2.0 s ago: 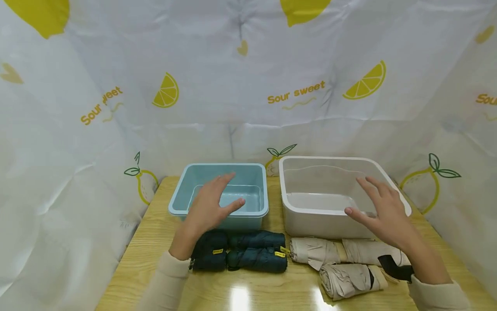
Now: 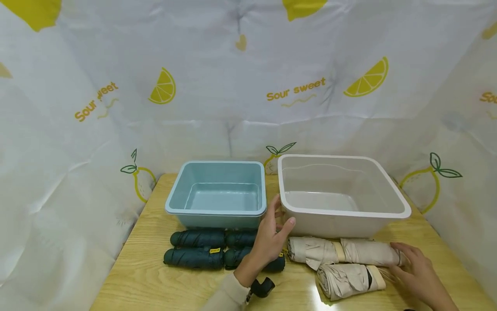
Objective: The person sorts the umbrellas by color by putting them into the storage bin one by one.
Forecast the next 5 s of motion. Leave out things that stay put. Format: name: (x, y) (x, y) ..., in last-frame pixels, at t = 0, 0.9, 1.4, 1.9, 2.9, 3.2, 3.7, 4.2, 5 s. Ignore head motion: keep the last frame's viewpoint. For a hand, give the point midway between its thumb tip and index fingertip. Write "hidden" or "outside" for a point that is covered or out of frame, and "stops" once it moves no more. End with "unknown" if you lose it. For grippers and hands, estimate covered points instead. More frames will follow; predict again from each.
beige folded umbrella: (373, 253) (373, 254) (377, 256) (378, 256) (379, 256) (383, 254) (391, 250) (395, 247) (397, 239)
left hand: (292, 206) (295, 198) stops

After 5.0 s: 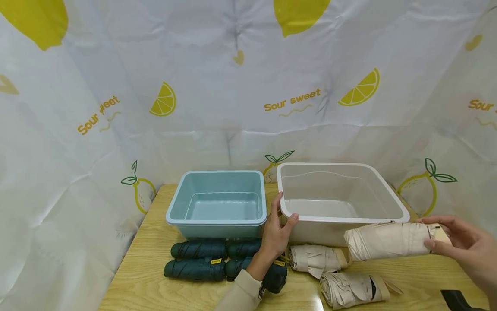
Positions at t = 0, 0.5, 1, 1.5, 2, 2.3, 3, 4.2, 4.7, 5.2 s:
beige folded umbrella: (396, 241) (394, 228) (387, 206) (367, 187) (346, 178) (337, 177) (328, 176) (308, 186) (302, 189) (301, 192)
right hand: (431, 230) (430, 218) (425, 197) (402, 180) (377, 171) (366, 169) (351, 167) (325, 175) (317, 179) (314, 182)

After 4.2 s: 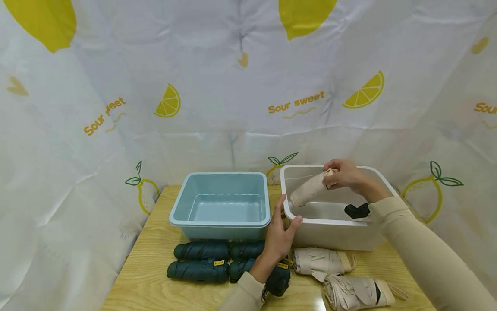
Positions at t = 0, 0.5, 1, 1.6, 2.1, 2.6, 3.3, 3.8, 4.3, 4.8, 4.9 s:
beige folded umbrella: (311, 188) (306, 191) (304, 194) (307, 198) (309, 201) (309, 203) (310, 207) stops
right hand: (329, 178) (321, 182) (317, 184) (324, 188) (331, 192) (329, 193) (328, 186) (332, 175) (362, 189) (392, 228) (394, 238)

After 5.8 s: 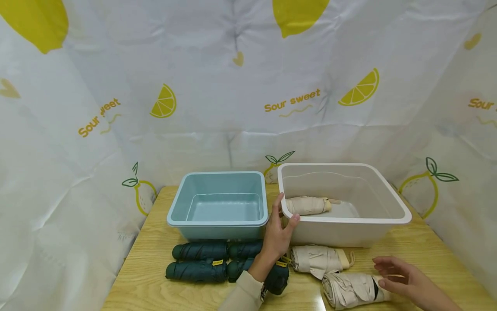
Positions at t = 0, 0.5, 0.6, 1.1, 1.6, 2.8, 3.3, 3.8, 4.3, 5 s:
beige folded umbrella with black patch: (355, 290) (356, 290) (356, 290) (356, 290) (357, 286) (352, 282) (351, 280) (353, 278) (353, 268) (351, 255)
right hand: (382, 271) (381, 286) (380, 287) (381, 289) (381, 278) (379, 270) (377, 268) (380, 266) (384, 263) (384, 253)

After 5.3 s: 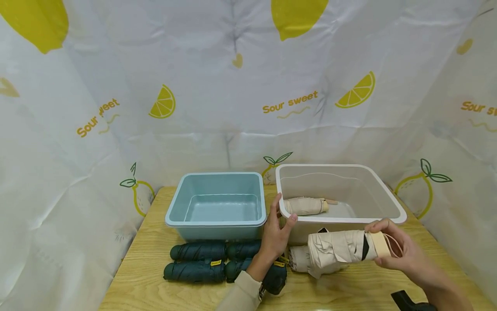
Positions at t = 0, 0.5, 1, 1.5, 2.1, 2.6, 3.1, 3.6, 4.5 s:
beige folded umbrella with black patch: (346, 247) (345, 233) (345, 216) (340, 193) (321, 175) (311, 174) (302, 183) (301, 188) (303, 195)
right hand: (379, 247) (379, 233) (380, 216) (373, 194) (348, 173) (335, 170) (321, 174) (319, 180) (324, 191)

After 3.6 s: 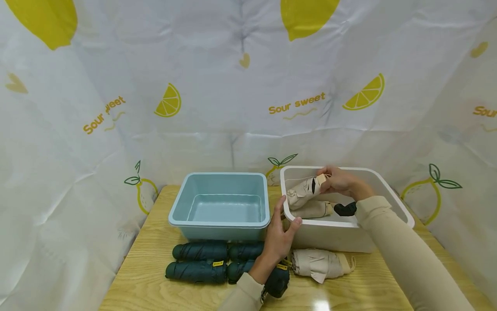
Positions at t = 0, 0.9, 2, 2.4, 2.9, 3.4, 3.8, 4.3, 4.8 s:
beige folded umbrella with black patch: (306, 190) (307, 198) (311, 200) stops
right hand: (324, 183) (329, 194) (334, 183) (359, 199) (363, 245) (349, 262) (344, 266) (344, 269) (344, 273)

